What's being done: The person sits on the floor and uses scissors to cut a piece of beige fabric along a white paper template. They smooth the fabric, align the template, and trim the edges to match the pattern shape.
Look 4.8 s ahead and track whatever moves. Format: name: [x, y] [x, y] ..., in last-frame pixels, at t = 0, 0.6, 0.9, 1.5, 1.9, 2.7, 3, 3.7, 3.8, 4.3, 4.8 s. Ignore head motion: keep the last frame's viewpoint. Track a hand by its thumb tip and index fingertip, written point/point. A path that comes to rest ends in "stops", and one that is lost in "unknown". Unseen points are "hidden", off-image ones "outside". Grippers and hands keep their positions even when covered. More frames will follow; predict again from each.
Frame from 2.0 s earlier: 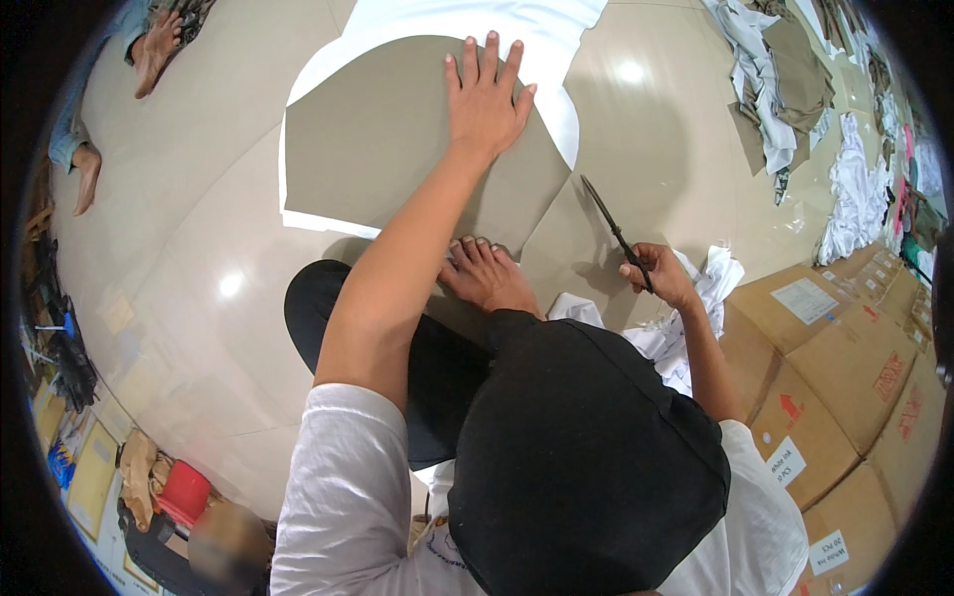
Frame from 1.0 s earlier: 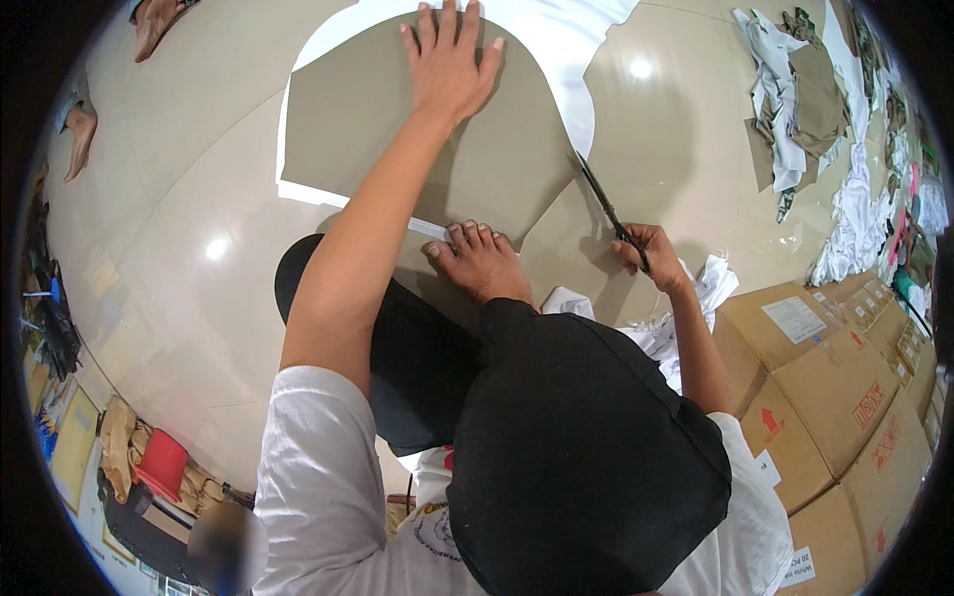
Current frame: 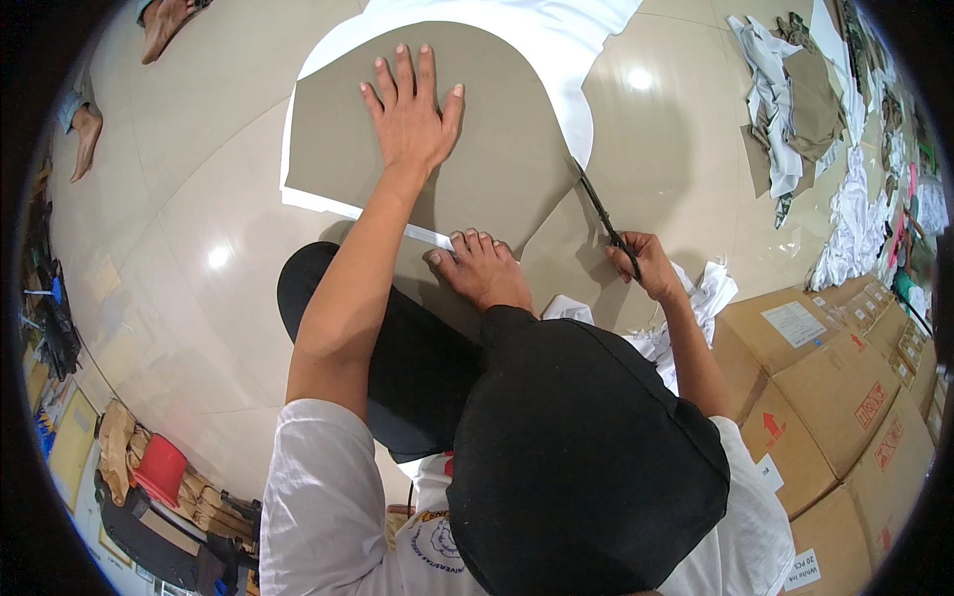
black scissors: [607, 221] [604, 221] [603, 222] [596, 208] [594, 211] [587, 196] [586, 195] [586, 196] [586, 195] [581, 179] [580, 178]
right hand: [606, 250]/[617, 262] [604, 252]/[616, 265] [600, 250]/[608, 263] [591, 239]/[598, 251] [590, 240]/[595, 251] [581, 225]/[591, 240] [581, 225]/[589, 238] [579, 225]/[589, 240] [579, 224]/[590, 239] [574, 208]/[587, 224] [573, 209]/[584, 225]

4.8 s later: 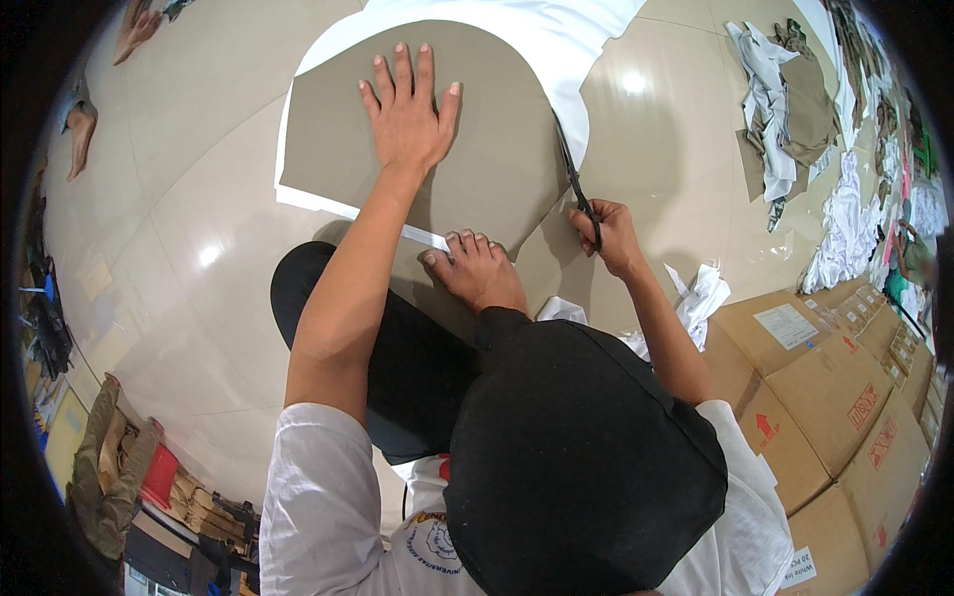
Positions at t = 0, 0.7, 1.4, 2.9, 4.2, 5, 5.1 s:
black scissors: [575, 180] [572, 166] [574, 163] [568, 134] [567, 112] [564, 98] [564, 94]
right hand: [568, 211]/[579, 227] [562, 193]/[572, 209] [564, 189]/[575, 208] [562, 163]/[572, 176] [565, 142]/[581, 154] [568, 129]/[586, 142] [567, 125]/[586, 138]

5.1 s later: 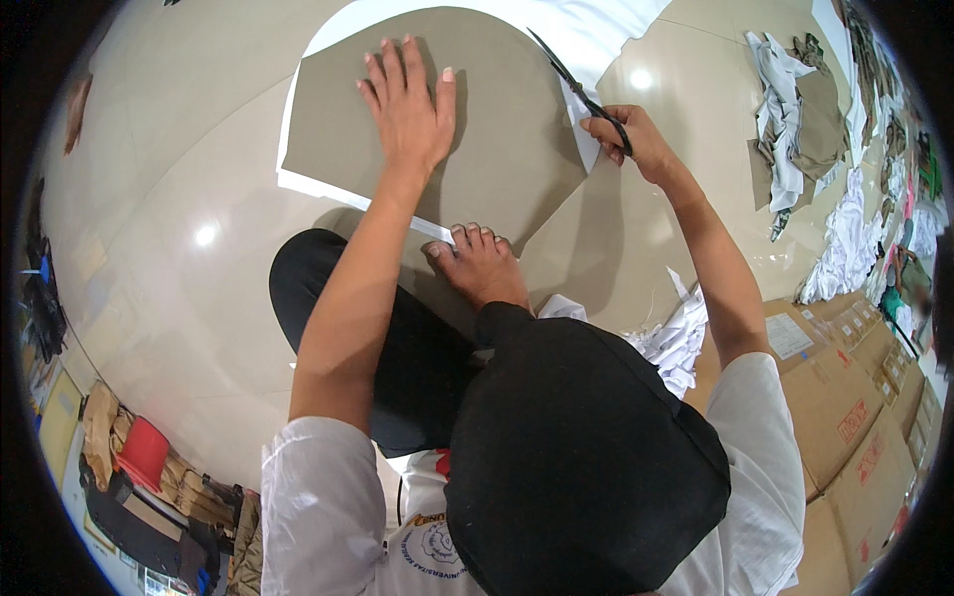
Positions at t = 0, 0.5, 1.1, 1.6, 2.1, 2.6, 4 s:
black scissors: [580, 91] [579, 87] [576, 86] [578, 85] [570, 69] [574, 67] [567, 58]
left hand: [451, 77]/[407, 40] [435, 111]/[380, 90] unknown
right hand: [581, 123]/[598, 137] [583, 120]/[600, 133] [581, 121]/[598, 132] [587, 119]/[604, 129] [577, 102]/[595, 113] [585, 100]/[606, 109] [578, 90]/[602, 100]

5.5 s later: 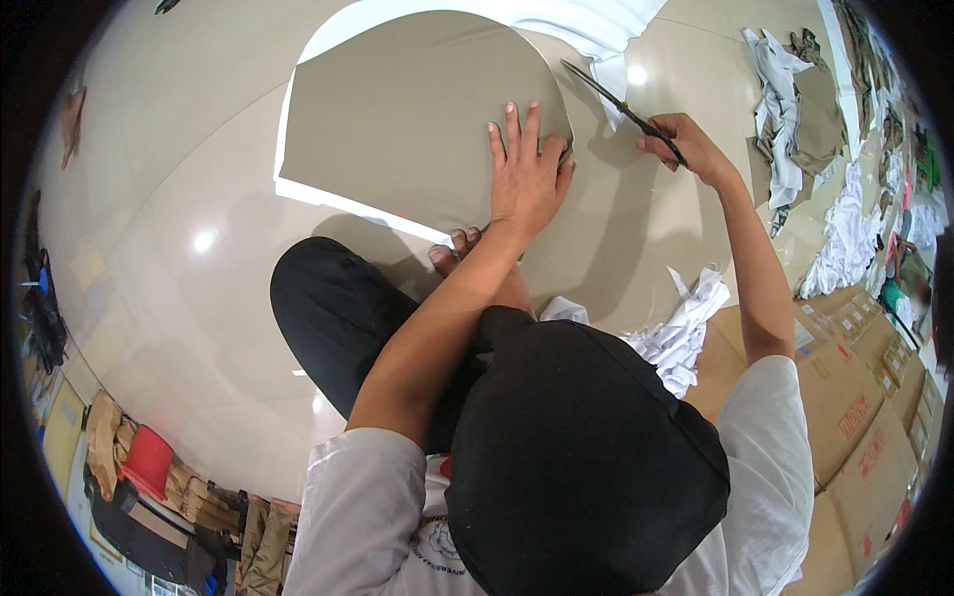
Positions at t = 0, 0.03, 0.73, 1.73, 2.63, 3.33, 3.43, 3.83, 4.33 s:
black scissors: [626, 110] [623, 106] [586, 64] [567, 62] [568, 59] [564, 48] [561, 46] stops
right hand: [635, 140]/[656, 150] [632, 137]/[651, 149] [596, 88]/[615, 100] [576, 88]/[598, 99] [582, 89]/[603, 98] [579, 74]/[606, 86] [573, 71]/[601, 82] stops

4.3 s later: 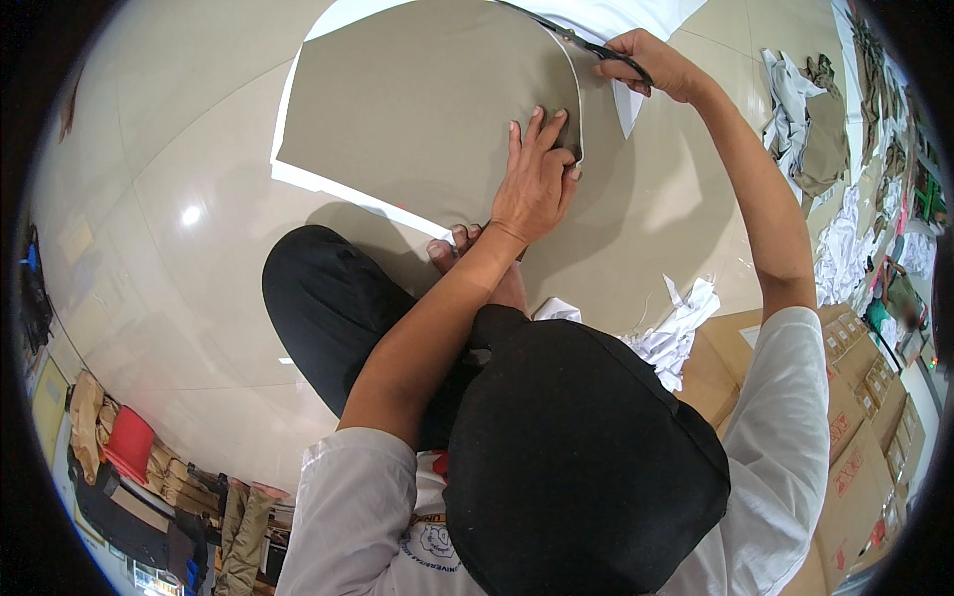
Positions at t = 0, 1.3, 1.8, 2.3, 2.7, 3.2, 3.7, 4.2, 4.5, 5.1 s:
black scissors: [581, 42] [566, 22] [555, 11] [554, 8] [579, 5] [601, 4] hidden hidden hidden hidden
right hand: [593, 70]/[617, 81] [591, 49]/[606, 56] [568, 34]/[595, 42] [569, 33]/[591, 37] [564, 23]/[590, 29] [551, 17]/[575, 18] [557, 13]/[576, 10] [532, 6]/[553, 4] [534, 6]/[554, 0] outside

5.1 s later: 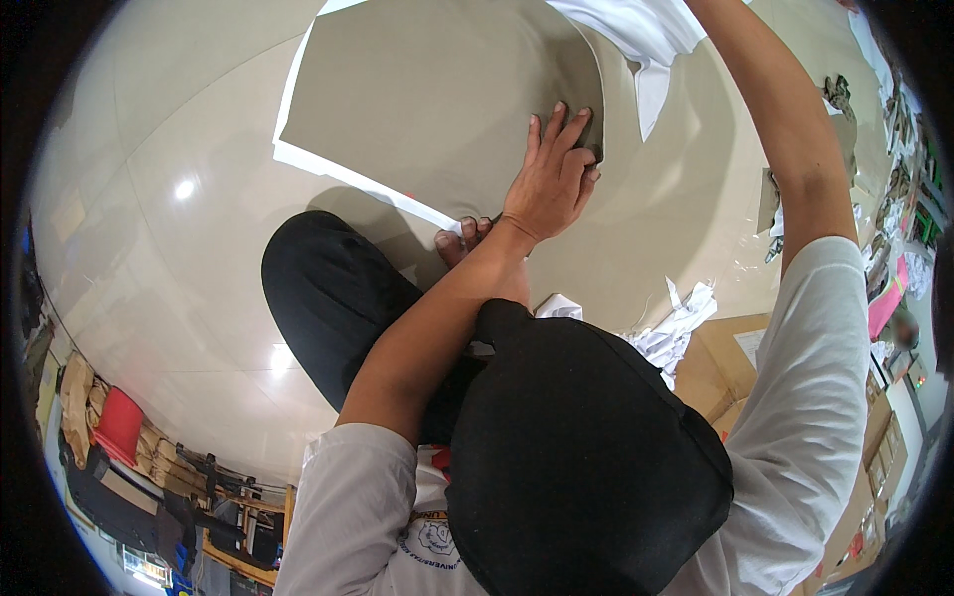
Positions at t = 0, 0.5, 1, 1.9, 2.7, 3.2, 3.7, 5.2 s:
right hand: outside outside outside outside outside outside outside [459, 5]/outside

